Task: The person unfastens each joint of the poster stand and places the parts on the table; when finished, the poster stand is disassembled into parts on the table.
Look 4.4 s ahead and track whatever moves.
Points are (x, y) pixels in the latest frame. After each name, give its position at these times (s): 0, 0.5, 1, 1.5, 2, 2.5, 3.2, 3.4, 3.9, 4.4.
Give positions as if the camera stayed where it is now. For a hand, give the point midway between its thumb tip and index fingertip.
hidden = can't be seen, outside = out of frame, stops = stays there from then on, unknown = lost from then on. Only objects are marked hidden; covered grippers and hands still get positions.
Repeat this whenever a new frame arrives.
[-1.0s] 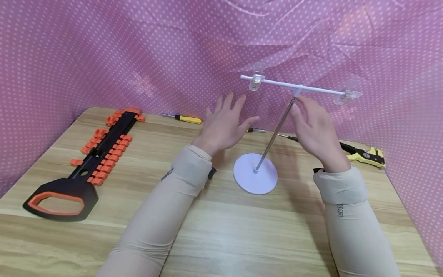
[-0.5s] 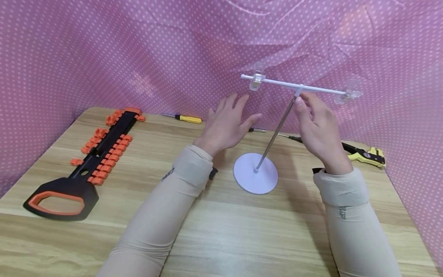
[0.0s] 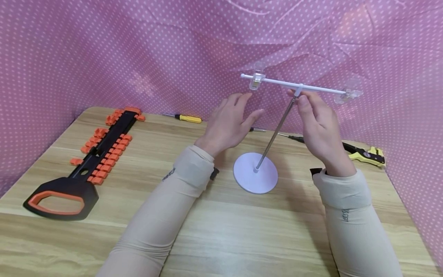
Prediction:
white crossbar with clear clips: (300, 87) (300, 87) (300, 87) (305, 88) (304, 90) (303, 90) (304, 91) (307, 90) (321, 83) (319, 85)
left hand: (253, 102) (263, 106) (274, 121) (277, 134) (274, 142) stops
right hand: (292, 94) (293, 95) (290, 96) (287, 97) (286, 99) (287, 99) (287, 98) (292, 96) (304, 90) (301, 91)

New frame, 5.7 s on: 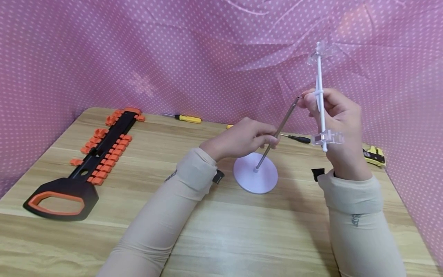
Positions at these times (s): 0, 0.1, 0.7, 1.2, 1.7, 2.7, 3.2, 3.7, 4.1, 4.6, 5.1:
white crossbar with clear clips: (320, 92) (317, 95) (294, 114) (284, 132) (282, 148) (280, 158) (279, 160) (277, 166) (278, 166) stops
right hand: (300, 98) (296, 103) (284, 121) (277, 137) (281, 156) (283, 166) (282, 166) (283, 168) (284, 165) (287, 165) (288, 166)

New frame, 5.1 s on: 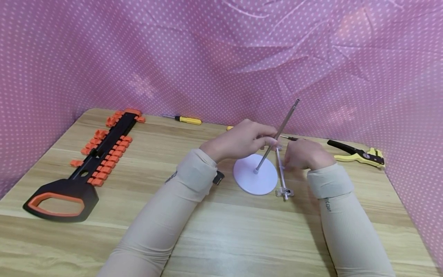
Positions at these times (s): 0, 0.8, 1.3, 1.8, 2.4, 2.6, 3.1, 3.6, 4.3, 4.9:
left hand: (272, 145) (272, 145) (272, 146) (272, 145) (272, 145) (272, 146) (273, 145) (274, 148) (271, 157) (264, 161)
right hand: (288, 168) (285, 168) (289, 166) (274, 150) (274, 122) (276, 112) (284, 108) (284, 115) stops

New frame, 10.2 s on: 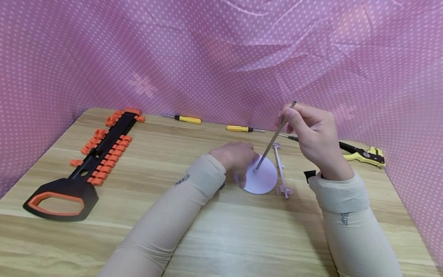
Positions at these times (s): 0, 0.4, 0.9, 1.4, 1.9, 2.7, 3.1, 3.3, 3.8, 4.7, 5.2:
right hand: (278, 115) (278, 116) (277, 116) (277, 116) (277, 117) (281, 114) (282, 111) (283, 111) (285, 107) (276, 117) (278, 115)

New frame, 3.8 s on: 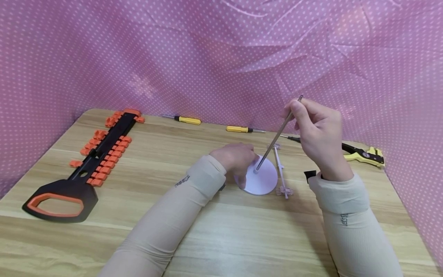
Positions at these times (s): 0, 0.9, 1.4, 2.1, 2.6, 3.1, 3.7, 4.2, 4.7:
thin metal rod: (279, 133) (274, 137) (275, 136) (292, 129) (291, 130) (292, 132) (291, 135) (290, 137) (290, 139)
right hand: (285, 108) (275, 118) (277, 116) (300, 104) (296, 106) stops

